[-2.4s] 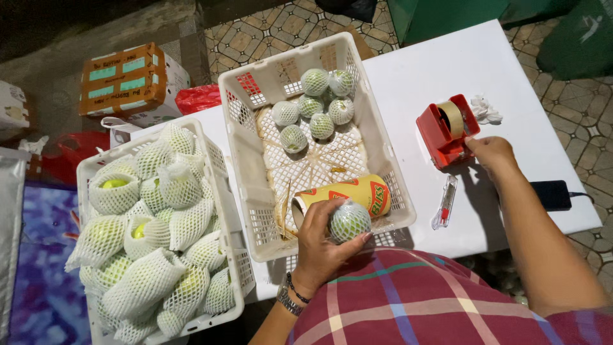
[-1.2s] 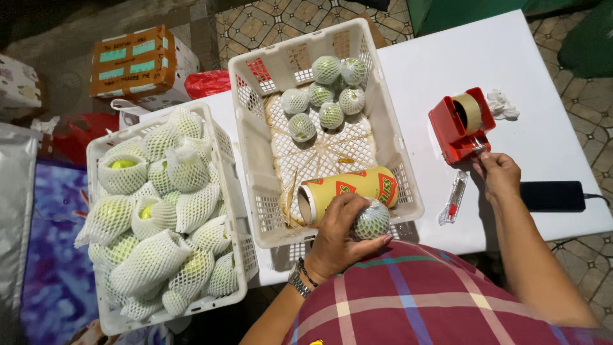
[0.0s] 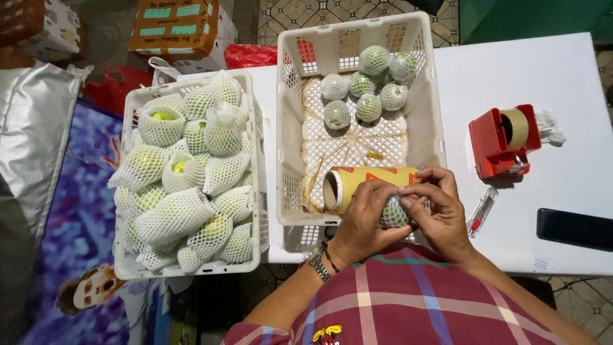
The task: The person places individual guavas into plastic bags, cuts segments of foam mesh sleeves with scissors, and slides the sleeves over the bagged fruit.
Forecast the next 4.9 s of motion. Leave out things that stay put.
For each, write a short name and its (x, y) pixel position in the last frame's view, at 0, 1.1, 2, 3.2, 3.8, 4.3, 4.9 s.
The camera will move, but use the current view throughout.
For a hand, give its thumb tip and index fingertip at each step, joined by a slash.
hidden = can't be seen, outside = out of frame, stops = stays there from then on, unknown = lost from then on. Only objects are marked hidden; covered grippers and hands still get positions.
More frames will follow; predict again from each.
film-wrapped guava in foam mesh: (395, 211) (404, 215) (394, 203) (377, 188) (380, 195) (381, 184) (377, 191)
left hand: (413, 223)/(398, 188) (419, 231)/(402, 196) (403, 206)/(391, 188) (361, 172)/(379, 177) (373, 176)/(388, 185) (394, 200)/(357, 174) (365, 173)/(372, 180)
right hand: (403, 200)/(403, 188) (407, 191)/(404, 182) (415, 174)/(395, 175) (409, 202)/(400, 197) (395, 203)/(392, 207) (407, 175)/(408, 169) (404, 192)/(398, 187)

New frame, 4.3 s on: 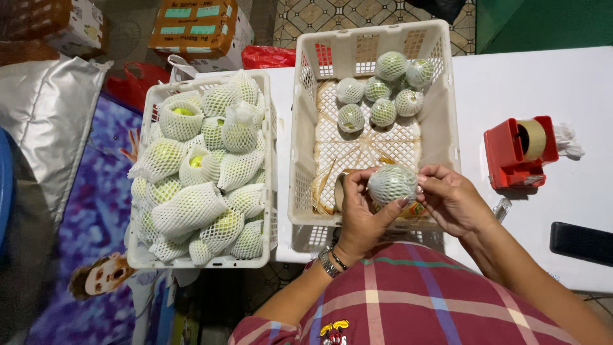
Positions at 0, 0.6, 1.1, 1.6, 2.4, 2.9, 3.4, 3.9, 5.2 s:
film-wrapped guava in foam mesh: (393, 186) (389, 192) (405, 194) (413, 190) (399, 208) (404, 226) (406, 210) (408, 222) (409, 223)
left hand: (406, 202)/(370, 175) (378, 175)/(384, 182) (417, 221)/(386, 203) (400, 197)/(404, 175) (410, 224)/(396, 190) (414, 239)/(401, 200) (417, 218)/(400, 192) (408, 219)/(400, 202) (412, 226)/(405, 208)
right hand: (419, 179)/(421, 173) (416, 195)/(410, 190) (426, 169)/(421, 169) (433, 179)/(429, 177) (421, 205)/(419, 203) (408, 229)/(396, 195) (418, 205)/(414, 190) (433, 206)/(417, 199) (527, 184)/(529, 191)

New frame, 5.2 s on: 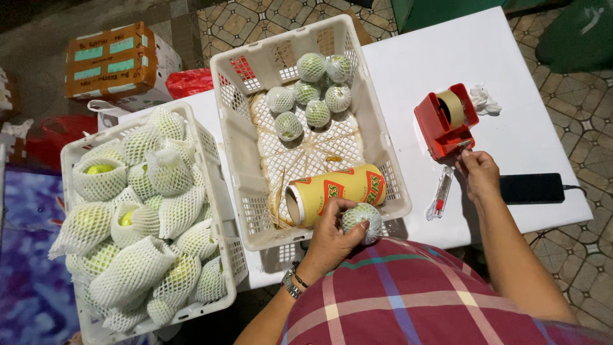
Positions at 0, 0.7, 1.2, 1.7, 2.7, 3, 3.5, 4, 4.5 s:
film-wrapped guava in foam mesh: (362, 222) (358, 206) (353, 199) (354, 200) (356, 211) (353, 211) (355, 205) (291, 138) (269, 125)
left hand: (365, 224)/(355, 208) (358, 205)/(345, 195) (353, 197)/(339, 188) (351, 201)/(339, 186) (342, 189)/(337, 197) (330, 186)/(331, 181) (341, 190)/(339, 186) (272, 129)/(291, 129) (256, 123)/(274, 136)
right hand: (465, 149)/(468, 156) (402, 212)/(395, 209) (358, 205)/(353, 194) (355, 209)/(365, 158) (353, 230)/(352, 172) (354, 224)/(349, 176) (360, 184)/(347, 180) (368, 185)/(360, 167) (369, 188)/(356, 179)

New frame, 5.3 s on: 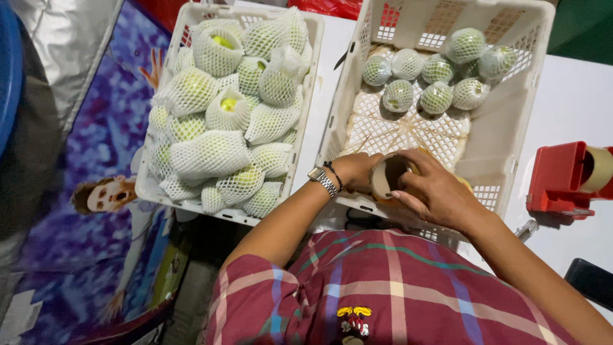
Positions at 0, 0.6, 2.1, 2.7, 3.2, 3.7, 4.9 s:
left hand: (375, 191)/(383, 165) (406, 160)/(401, 147) (393, 56)/(387, 62) (365, 169)/(372, 153) (368, 195)/(375, 185) (370, 196)/(378, 190) (379, 170)/(379, 168)
right hand: (392, 194)/(400, 185) (410, 192)/(414, 186) (359, 184)/(363, 171) (396, 146)/(390, 133) (416, 185)/(420, 205) (404, 189)/(404, 196) (422, 172)/(422, 169)

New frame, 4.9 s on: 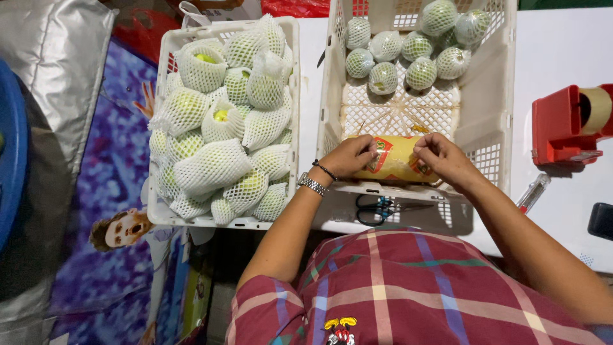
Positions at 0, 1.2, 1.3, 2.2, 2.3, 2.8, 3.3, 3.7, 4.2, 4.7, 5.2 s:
yellow Bliss cling film roll: (395, 159) (394, 131) (393, 128) (392, 133) stops
guava in long foam sleeve: (212, 168) (212, 168) (212, 168) (212, 168) (212, 168) (215, 165) (198, 168) (226, 175) (207, 168) (210, 174) (210, 174)
bagged guava in foam mesh: (180, 111) (180, 111) (180, 111) (180, 111) (180, 111) (180, 111) (180, 111) (180, 111) (180, 111) (180, 108) (171, 100)
left hand: (374, 156)/(374, 153) (374, 175)/(380, 175) (372, 189)/(380, 189) (378, 283)/(378, 276) (368, 288)/(372, 268) (234, 183)/(212, 144) (183, 172)/(190, 148) (197, 182)/(215, 155) (225, 178)/(188, 160) (199, 142)/(177, 117) (175, 106)/(173, 100)
right hand: (416, 149)/(417, 146) (456, 179)/(449, 182) (462, 193)/(454, 197) (391, 262)/(375, 246) (399, 250)/(373, 247) (401, 247)/(375, 246) (394, 251)/(373, 248) (394, 253)/(370, 253) (394, 258)/(367, 259) (393, 261)/(369, 254) (399, 259)/(374, 252)

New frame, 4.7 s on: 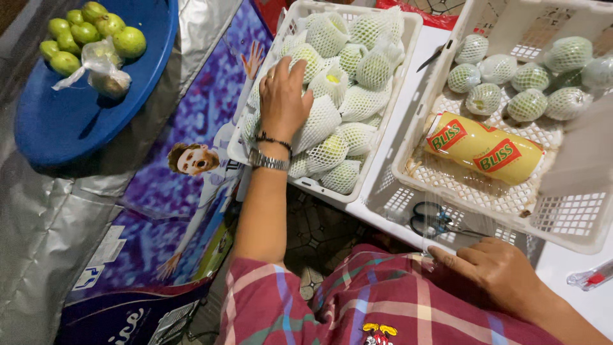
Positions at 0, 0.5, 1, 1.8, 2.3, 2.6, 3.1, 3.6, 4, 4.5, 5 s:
bagged guava in foam mesh: (301, 61) (290, 54) (387, 124) (481, 228) (466, 224) (465, 229) (468, 233) (472, 231) (469, 228) (472, 222) (472, 222)
left hand: (308, 93)/(303, 64) (298, 57)/(294, 54) (382, 137)/(398, 102) (486, 240)/(497, 218) (457, 245)/(482, 219) (467, 237)/(472, 218) (475, 216)/(470, 214) (478, 204)/(465, 214) (471, 193)/(466, 191) (470, 238)/(498, 199) (479, 228)/(471, 206)
right hand: (455, 262)/(434, 247) (462, 263)/(438, 247) (450, 260)/(431, 251) (463, 250)/(450, 238) (468, 214)/(460, 200) (458, 204)/(466, 195) (470, 199)/(468, 196) (487, 216)/(491, 224) (482, 218)/(486, 224) (484, 205)/(486, 213) (466, 251)/(480, 205)

